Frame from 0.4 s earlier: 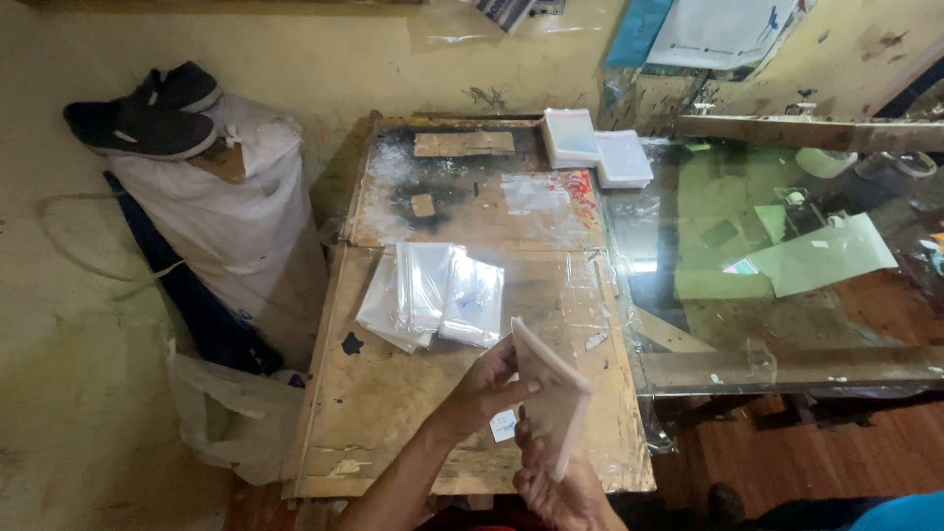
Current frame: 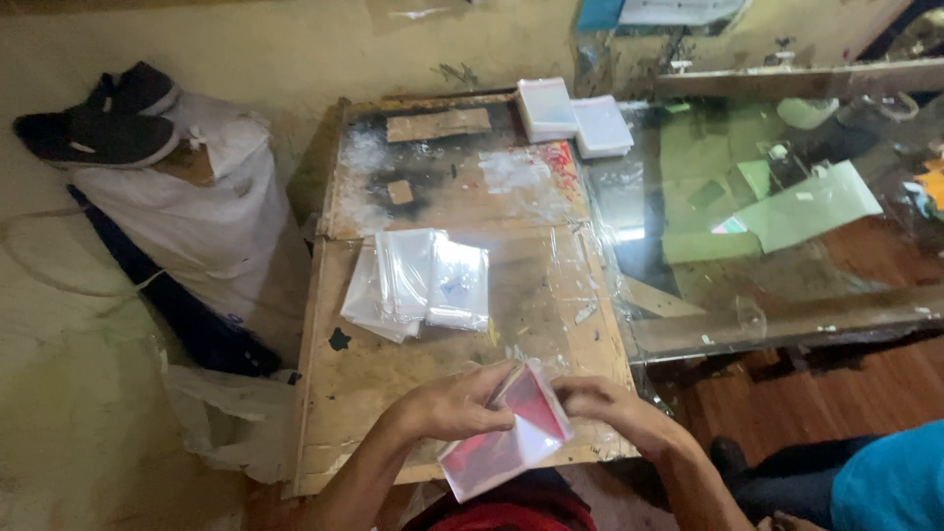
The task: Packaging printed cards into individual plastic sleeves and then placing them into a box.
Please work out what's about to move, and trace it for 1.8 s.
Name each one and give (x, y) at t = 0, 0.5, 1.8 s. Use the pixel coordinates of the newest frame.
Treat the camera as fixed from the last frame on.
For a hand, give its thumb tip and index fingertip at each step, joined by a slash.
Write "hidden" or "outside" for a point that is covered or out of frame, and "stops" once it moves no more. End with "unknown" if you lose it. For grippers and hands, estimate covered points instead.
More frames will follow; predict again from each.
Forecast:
stack of cards in clear plastic sleeves: (506, 437) (525, 403) (535, 383)
left hand: (508, 420)/(517, 400) (485, 397)/(499, 389) (506, 383)/(503, 371)
right hand: (551, 417)/(521, 398) (557, 410)/(549, 406) (549, 392)/(560, 382)

